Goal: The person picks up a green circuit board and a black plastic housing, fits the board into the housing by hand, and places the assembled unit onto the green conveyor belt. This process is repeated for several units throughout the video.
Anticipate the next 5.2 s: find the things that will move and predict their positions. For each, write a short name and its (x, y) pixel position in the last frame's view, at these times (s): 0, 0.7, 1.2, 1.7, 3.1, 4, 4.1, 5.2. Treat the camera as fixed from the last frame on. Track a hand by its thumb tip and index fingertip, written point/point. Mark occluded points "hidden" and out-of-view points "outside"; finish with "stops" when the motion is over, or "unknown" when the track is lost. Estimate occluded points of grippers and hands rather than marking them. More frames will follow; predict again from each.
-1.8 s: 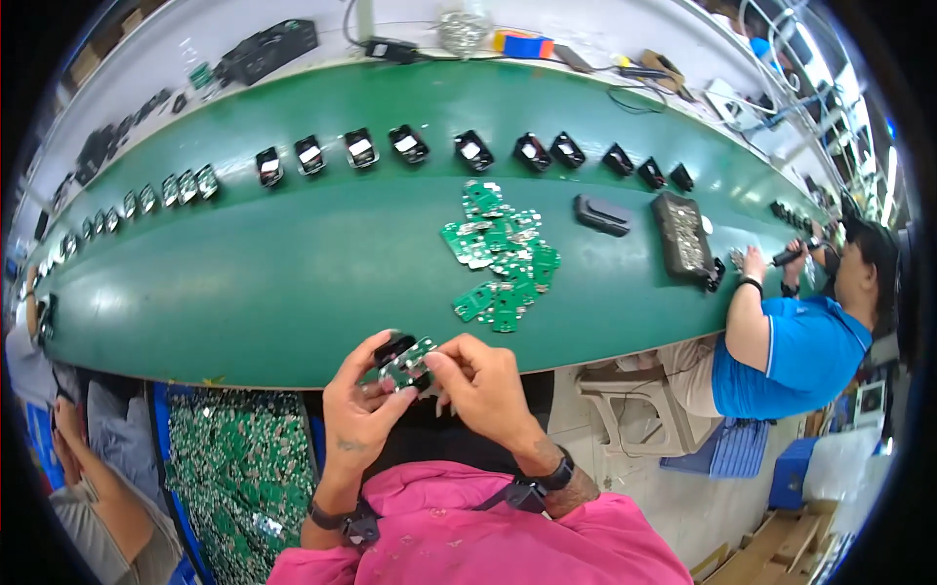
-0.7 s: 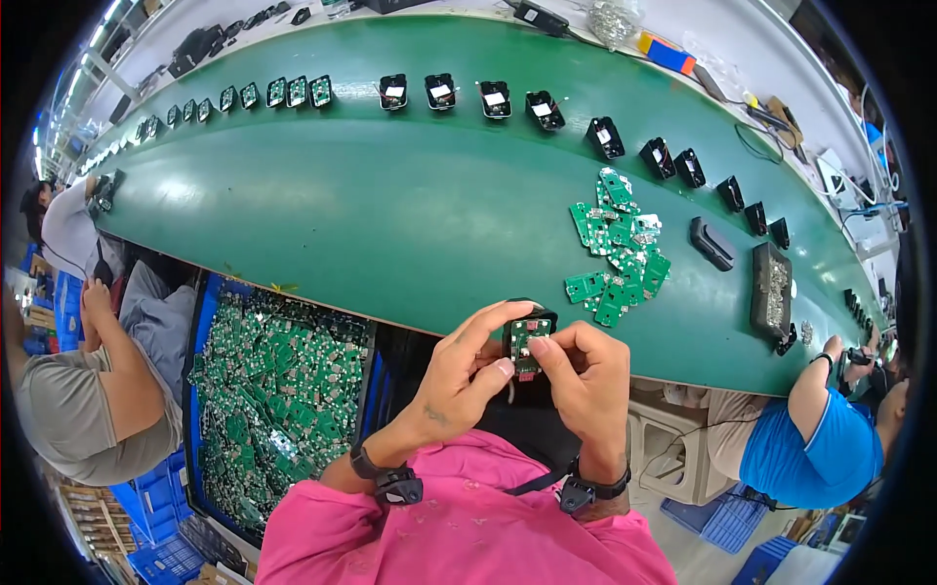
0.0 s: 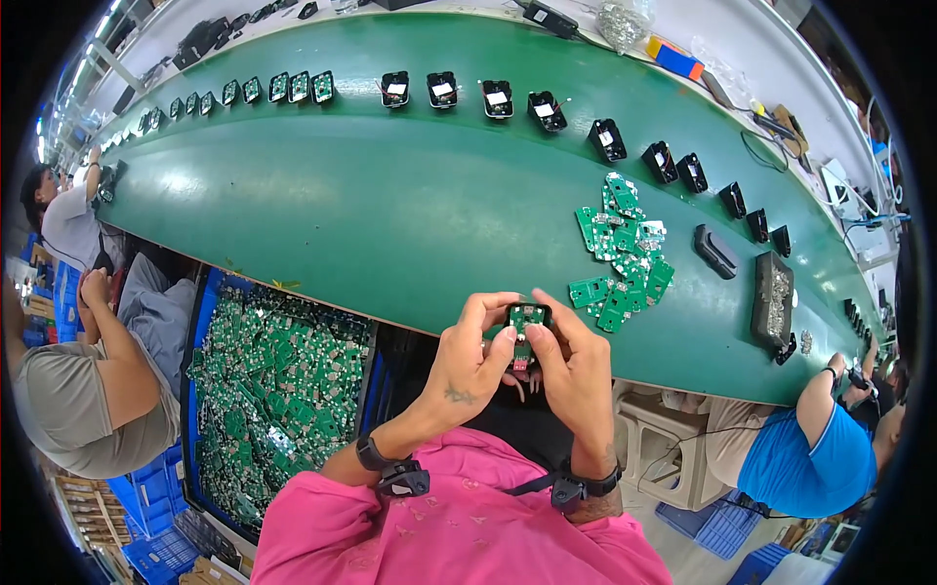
black plastic housing: (527, 331) (347, 109) (336, 80) stops
green circuit board: (527, 332) (344, 109) (336, 79) stops
black plastic housing: (395, 89) (395, 89) (394, 87) (491, 265) (541, 335) (553, 342) (555, 339) (563, 332)
green circuit board: (613, 312) (613, 312) (613, 312) (613, 312) (592, 344) (549, 349) (547, 347) (552, 358)
left hand: (509, 328)/(514, 292) (343, 114)/(348, 99) (382, 103)/(375, 59) (463, 302)/(480, 244) (541, 380)/(549, 339) (540, 359)/(548, 315) (541, 358)/(548, 315) (536, 366)/(563, 315)
right hand: (536, 323)/(537, 306) (472, 287)/(482, 262) (474, 292)/(478, 282) (465, 290)/(477, 276) (627, 334)/(610, 367) (575, 344)/(579, 344) (572, 347)/(575, 345) (562, 375)/(566, 374)

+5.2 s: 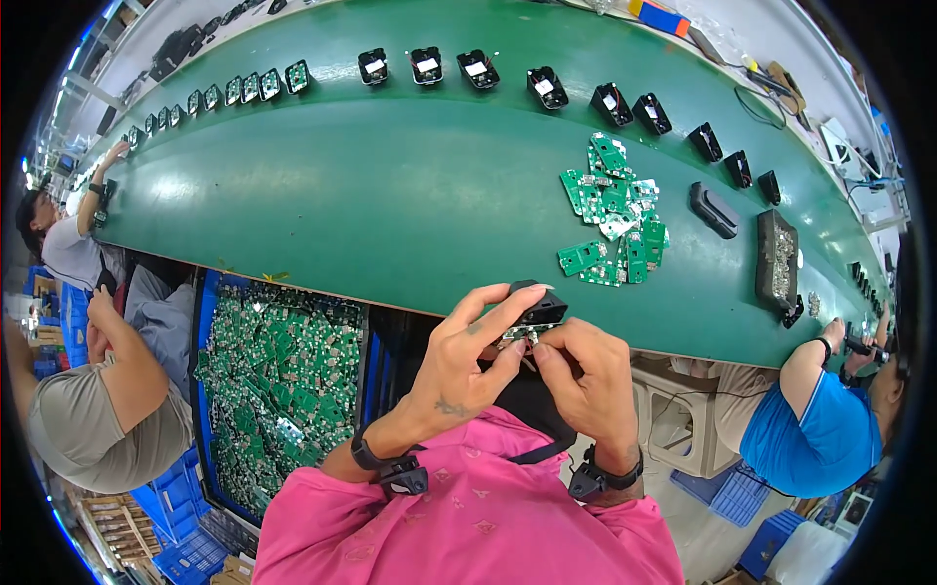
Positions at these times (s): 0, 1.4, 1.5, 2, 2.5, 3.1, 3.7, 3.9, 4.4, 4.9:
black plastic housing: (537, 306) (535, 313) (537, 314) (531, 304) (531, 301) (526, 298) (505, 292) (507, 295) (526, 309) (520, 310)
green circuit board: (524, 335) (523, 361) (524, 357) (528, 317) (526, 302) (508, 328) (510, 338) (522, 329) (513, 332) (505, 319)
left hand: (512, 344)/(535, 288) (528, 343)/(538, 289) (527, 337)/(538, 289) (516, 333)/(523, 282) (521, 321)/(525, 267) (532, 327)/(535, 271) (511, 309)/(509, 264) (510, 311)/(504, 263) (504, 325)/(517, 275) (506, 322)/(512, 283)
right hand: (540, 352)/(545, 350) (541, 346)/(546, 366) (540, 344)/(554, 363) (544, 312)/(557, 329) (551, 311)/(555, 303) (510, 341)/(531, 328) (520, 355)/(528, 349) (534, 347)/(536, 344) (535, 336)/(539, 346) (529, 325)/(537, 344)

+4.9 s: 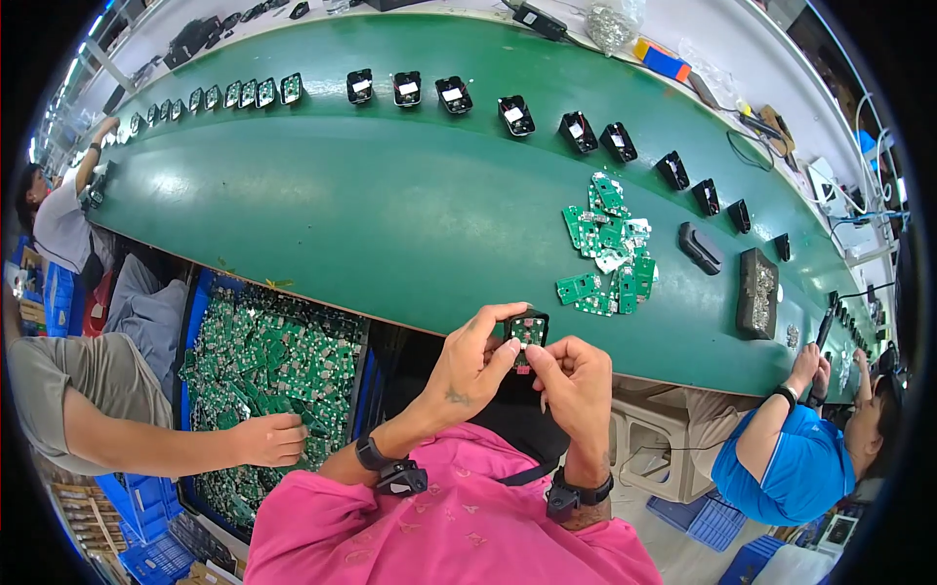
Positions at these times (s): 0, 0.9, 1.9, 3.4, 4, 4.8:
black plastic housing: (527, 333) (462, 273) (319, 76) stops
green circuit board: (527, 339) (444, 262) hidden (323, 71) stops
black plastic housing: (360, 86) (360, 86) (357, 89) (510, 297) (534, 301) (542, 293)
green circuit board: (575, 288) (575, 288) (575, 288) (538, 316) (535, 314) (545, 317)
left hand: (512, 344)/(518, 308) (453, 279)/(459, 247) (363, 111)/(351, 69) (524, 328)/(509, 266) (529, 318)/(531, 275) (534, 324)/(530, 265)
right hand: (532, 348)/(538, 366) (474, 269)/(472, 240) (447, 267)/(452, 256) (574, 308)/(553, 323) (561, 310)/(557, 316) (564, 330)/(567, 330)

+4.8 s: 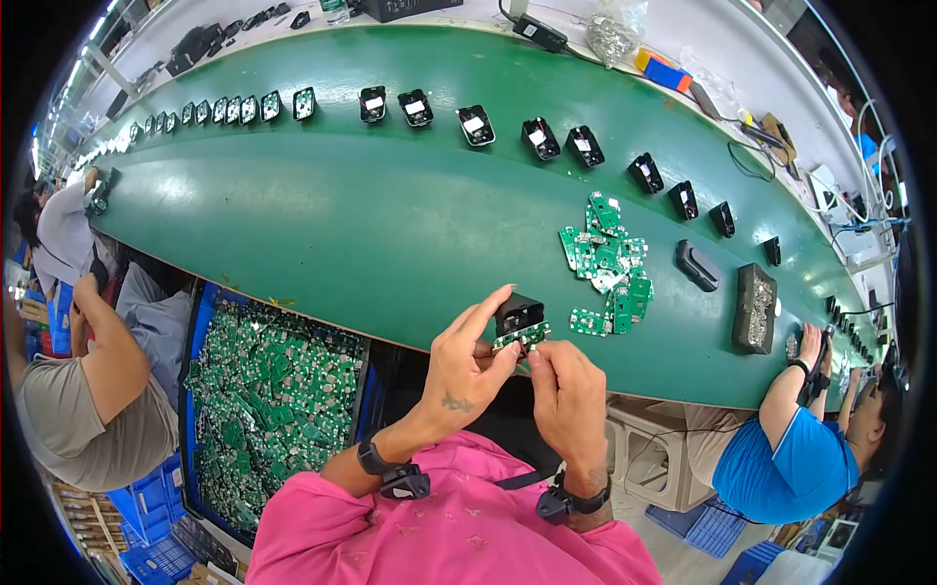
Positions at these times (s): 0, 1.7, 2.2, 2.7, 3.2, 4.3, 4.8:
black plastic housing: (520, 314) (549, 334) (550, 346) (562, 339) (550, 347) (329, 107) (327, 103)
green circuit board: (521, 339) (546, 350) (555, 351) (553, 366) (546, 351) (329, 106) (327, 101)
black plastic housing: (373, 104) (373, 104) (373, 104) (373, 104) (373, 104) (373, 104) (381, 148)
left hand: (511, 346)/(506, 287) (539, 365)/(550, 306) (546, 370)/(559, 312) (527, 358)/(555, 306) (528, 360)/(539, 320) (325, 113)/(317, 93) (375, 183)/(373, 138)
right hand: (541, 352)/(545, 351) (557, 352)/(561, 362) (571, 353)/(565, 360) (553, 356)/(558, 372) (553, 344)/(564, 361) (481, 304)/(483, 298) (467, 294)/(471, 290)

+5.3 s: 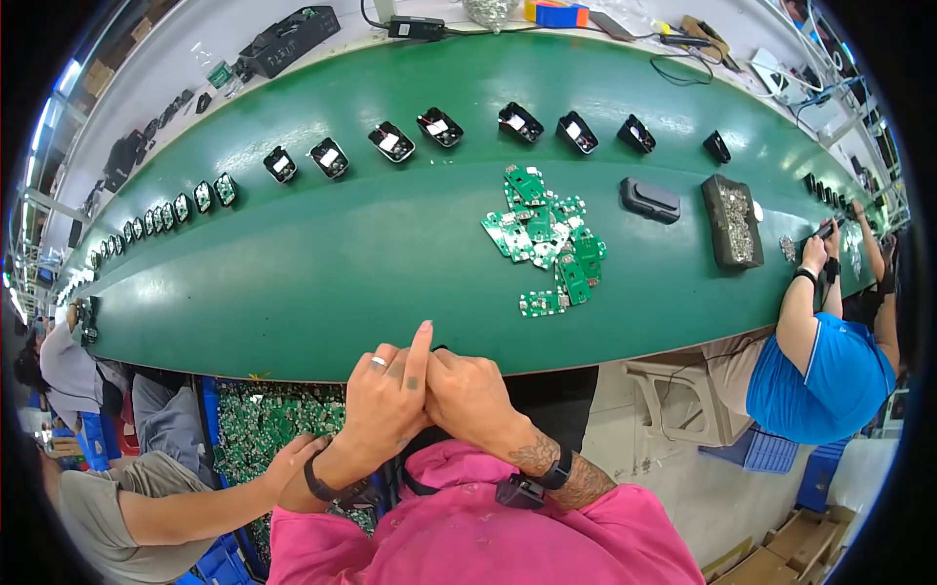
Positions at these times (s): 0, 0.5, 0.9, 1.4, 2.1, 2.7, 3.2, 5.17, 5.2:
black plastic housing: (439, 352) (455, 369) (440, 346) (492, 383) (504, 396) (516, 402) (514, 386) (505, 349) (505, 349)
green circuit board: (542, 303) (542, 303) (536, 325) (562, 327) (510, 360) (520, 375) (516, 387) (513, 373) (513, 373)
left hand: (432, 403)/(421, 324) (466, 396)/(441, 335) (460, 381)/(428, 323) (493, 417)/(503, 360) (506, 424)/(517, 370) (513, 418)/(532, 388) (508, 411)/(510, 344) (497, 385)/(497, 339) (497, 384)/(498, 339)
right hand: (422, 379)/(432, 378) (482, 363)/(485, 363) (513, 368)/(528, 327) (580, 346)/(581, 334) (543, 364)/(542, 356) (556, 385)/(549, 376) (554, 394)/(544, 386) (524, 387)/(527, 382) (524, 387)/(527, 382)

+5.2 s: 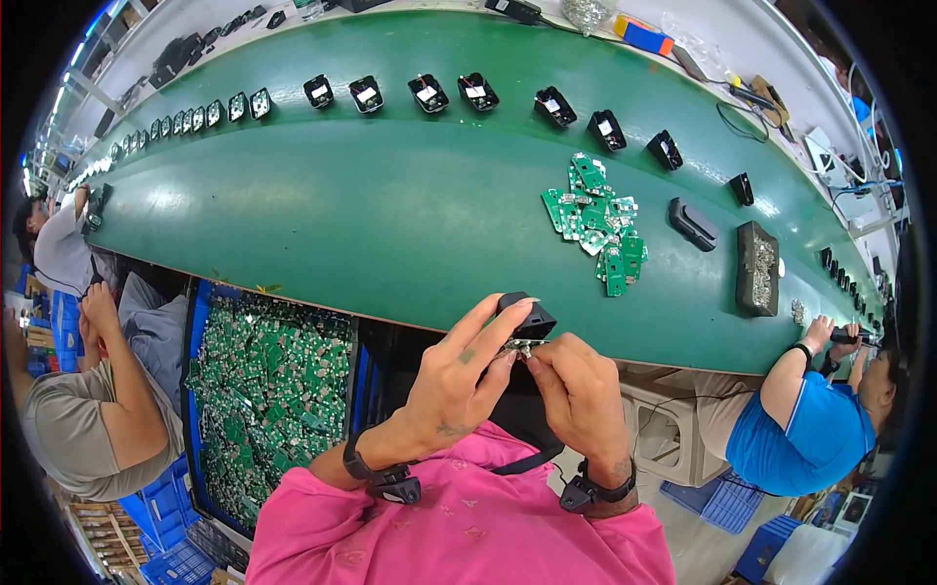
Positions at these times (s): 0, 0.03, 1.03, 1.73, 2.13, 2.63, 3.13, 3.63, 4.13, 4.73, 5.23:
black plastic housing: (527, 316) (528, 316) (495, 318) (499, 317) (499, 322) (488, 308) (474, 279) (324, 169) (297, 126) (273, 87) (273, 87)
green circuit board: (524, 347) (525, 347) (503, 336) (497, 339) (498, 326) (488, 311) (474, 281) (322, 169) (296, 125) (272, 85) (272, 85)
black plastic housing: (319, 92) (319, 92) (319, 92) (319, 92) (319, 92) (319, 92) (319, 92) (319, 92) (318, 98) (370, 189) (370, 218)
black plastic housing: (366, 95) (366, 95) (366, 95) (366, 95) (366, 95) (366, 95) (366, 95) (366, 95) (366, 95) (366, 95) (345, 133)
left hand: (505, 354)/(519, 305) (505, 354)/(520, 305) (502, 350)/(506, 293) (487, 330)/(505, 288) (494, 341)/(509, 294) (482, 312)/(494, 279) (471, 290)/(481, 255) (326, 174)/(331, 155) (310, 103)/(301, 74) (353, 172)/(353, 135) (354, 150)/(346, 107)
right hand: (531, 365)/(536, 360) (531, 364)/(536, 360) (536, 332)/(535, 333) (513, 338)/(528, 354) (516, 324)/(534, 343) (506, 310)/(512, 269) (488, 281)/(490, 250) (425, 244)/(435, 211) (432, 251)/(435, 250) (422, 252)/(426, 251) (392, 119)/(415, 111)

